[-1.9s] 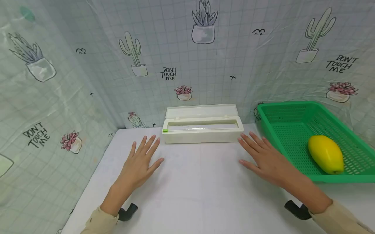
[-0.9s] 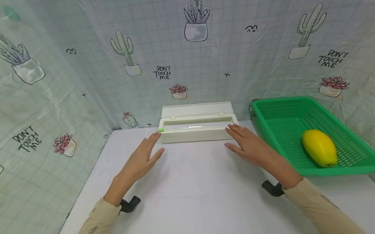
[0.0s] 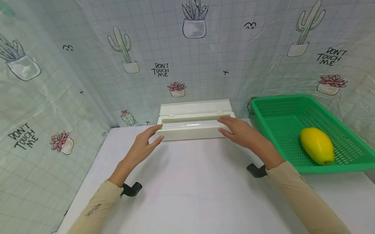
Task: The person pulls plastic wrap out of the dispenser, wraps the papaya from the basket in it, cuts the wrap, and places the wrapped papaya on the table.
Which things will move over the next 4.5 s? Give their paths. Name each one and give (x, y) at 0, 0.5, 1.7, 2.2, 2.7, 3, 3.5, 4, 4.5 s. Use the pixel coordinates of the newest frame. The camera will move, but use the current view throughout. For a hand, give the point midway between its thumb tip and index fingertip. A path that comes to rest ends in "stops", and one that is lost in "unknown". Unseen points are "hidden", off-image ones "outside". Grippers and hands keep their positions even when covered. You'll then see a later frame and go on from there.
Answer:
left hand: (161, 131) (162, 128) (167, 124) (168, 125) (170, 124) (171, 125) (172, 125) (172, 125) (171, 122)

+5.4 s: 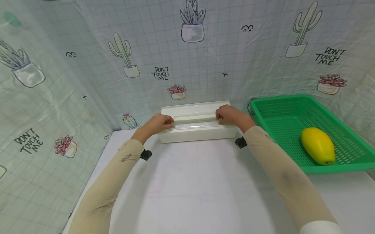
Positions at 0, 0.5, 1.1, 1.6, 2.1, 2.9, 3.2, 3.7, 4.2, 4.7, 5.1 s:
left hand: (172, 124) (170, 124) (170, 123) (169, 122) (168, 121) (167, 122) (167, 121) (166, 121) (166, 120) (165, 119) (165, 117)
right hand: (218, 122) (219, 123) (219, 121) (220, 117) (221, 116) (220, 115) (221, 115) (222, 114) (222, 112) (223, 110) (223, 109)

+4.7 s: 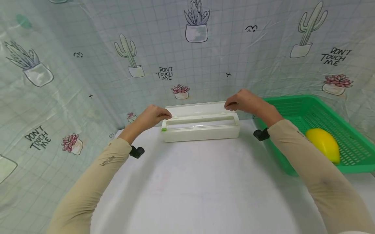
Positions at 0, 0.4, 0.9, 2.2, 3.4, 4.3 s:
left hand: (169, 118) (169, 117) (167, 115) (163, 113) (161, 107) (158, 106)
right hand: (226, 110) (226, 109) (227, 107) (227, 102) (228, 98) (229, 98)

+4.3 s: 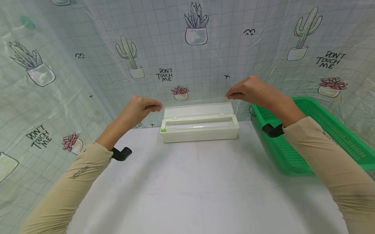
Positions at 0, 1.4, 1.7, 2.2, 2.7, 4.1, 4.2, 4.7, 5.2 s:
left hand: (159, 107) (157, 108) (156, 108) (155, 108) (154, 107) (152, 103) (151, 104) (150, 101) (148, 100)
right hand: (228, 99) (232, 99) (232, 98) (232, 96) (232, 96) (236, 94) (236, 94) (237, 94) (239, 92)

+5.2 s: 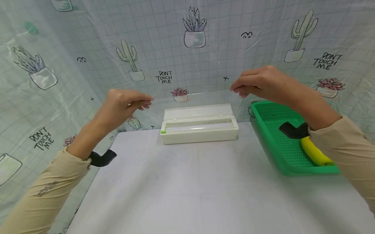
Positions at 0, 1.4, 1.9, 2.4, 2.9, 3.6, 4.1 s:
clear plastic wrap sheet: (195, 109) (194, 106) (193, 102) (193, 100) (194, 101) (199, 155) (201, 181)
left hand: (147, 102) (139, 100) (135, 92) (134, 87) (130, 90) (136, 180) outside
right hand: (235, 93) (240, 88) (242, 81) (246, 77) (247, 78) (258, 175) (249, 230)

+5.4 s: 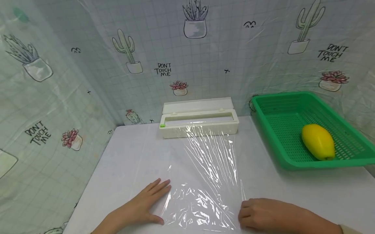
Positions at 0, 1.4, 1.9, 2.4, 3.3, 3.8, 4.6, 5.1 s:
yellow papaya: (318, 142) (318, 142) (318, 142) (318, 142) (310, 138) (306, 137) (300, 136) hidden
right hand: (243, 232) (266, 166) (285, 147) (301, 138) (316, 138) unknown

